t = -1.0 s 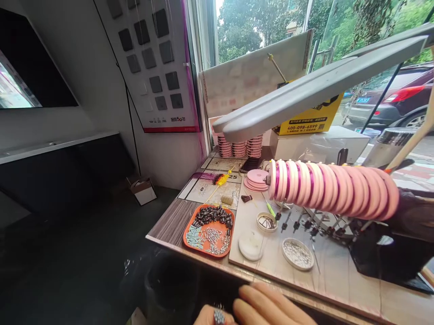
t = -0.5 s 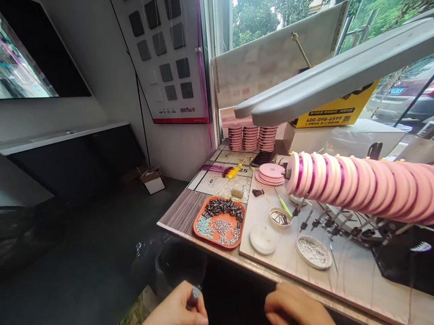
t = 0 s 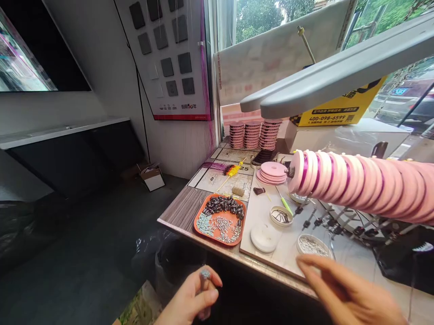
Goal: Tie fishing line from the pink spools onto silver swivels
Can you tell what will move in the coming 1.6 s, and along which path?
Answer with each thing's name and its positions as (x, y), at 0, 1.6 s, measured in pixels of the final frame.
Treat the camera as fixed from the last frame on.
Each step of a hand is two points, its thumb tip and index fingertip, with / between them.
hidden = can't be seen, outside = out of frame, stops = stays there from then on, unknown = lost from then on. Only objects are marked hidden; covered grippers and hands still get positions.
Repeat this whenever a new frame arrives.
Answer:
bundle of gray-blue line stoppers on wires: (205, 277) (229, 291)
left hand: (220, 292)/(220, 290) (240, 313)/(237, 299)

